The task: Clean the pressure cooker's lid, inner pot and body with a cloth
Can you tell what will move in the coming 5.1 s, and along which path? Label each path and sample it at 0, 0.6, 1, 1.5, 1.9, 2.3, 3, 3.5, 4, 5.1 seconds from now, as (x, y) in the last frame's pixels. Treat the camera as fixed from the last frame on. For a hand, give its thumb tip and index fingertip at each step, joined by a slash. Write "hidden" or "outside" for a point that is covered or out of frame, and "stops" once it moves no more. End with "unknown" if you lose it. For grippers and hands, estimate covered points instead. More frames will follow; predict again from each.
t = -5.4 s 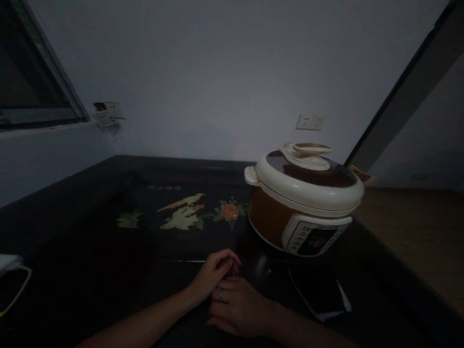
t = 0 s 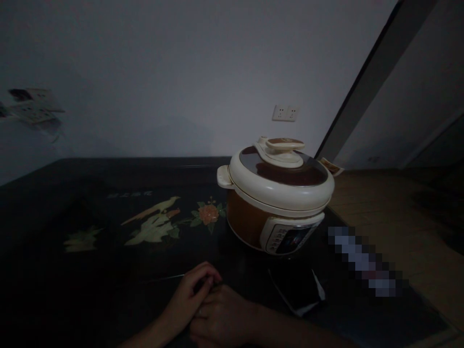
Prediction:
brown and cream pressure cooker: (277, 198) (277, 198) (277, 198) (277, 198) (277, 198) (277, 198) (273, 199) (273, 197) (275, 198) (187, 212)
left hand: (215, 274)/(220, 284) (214, 273)/(219, 283) (214, 274)/(219, 275) (213, 272)/(219, 270) (212, 276)/(219, 271) (218, 257)/(230, 250) (227, 168)/(223, 157) (231, 171)/(237, 172) (231, 175)/(235, 174) unknown
right hand: (190, 342)/(199, 329) (191, 331)/(199, 321) (193, 327)/(199, 317) (194, 322)/(197, 313) (199, 326)/(203, 315) (252, 311)/(247, 311) (340, 194)/(337, 188) (330, 166)/(317, 167) (329, 166)/(317, 170) (246, 177)/(245, 169)

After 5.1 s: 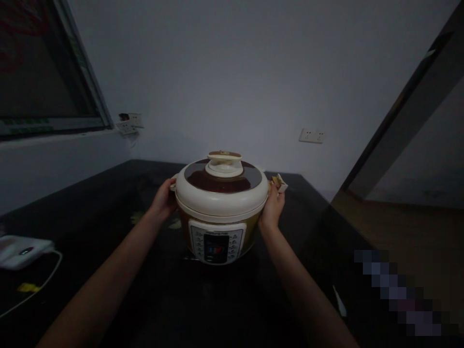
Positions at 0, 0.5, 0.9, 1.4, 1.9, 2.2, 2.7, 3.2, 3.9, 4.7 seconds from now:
brown and cream pressure cooker: (221, 208) (183, 196) (182, 192) stops
black cloth with white edge: (323, 298) (323, 298) (323, 298) (323, 298) (314, 295) (294, 288) (233, 284) (152, 279) (153, 276) (157, 270)
right hand: (274, 185)/(273, 180) (230, 179)/(241, 175) (228, 174)/(238, 168) (299, 254)/(296, 246) (321, 285)/(320, 279) (295, 276)/(297, 270) (244, 266)/(239, 259) (249, 262)/(245, 263) (246, 267)/(242, 269) (252, 239)/(245, 235)

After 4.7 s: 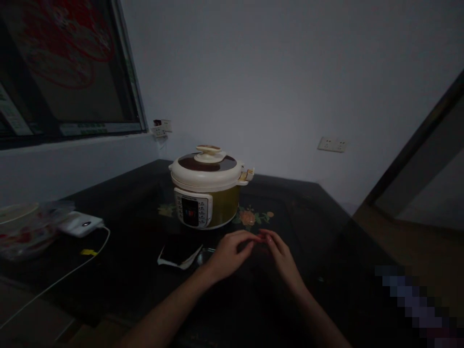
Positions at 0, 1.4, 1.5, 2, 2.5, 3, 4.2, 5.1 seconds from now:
left hand: (253, 241)/(260, 239) (266, 248)/(267, 259) stops
right hand: (267, 235)/(260, 233) (258, 239)/(250, 244) stops

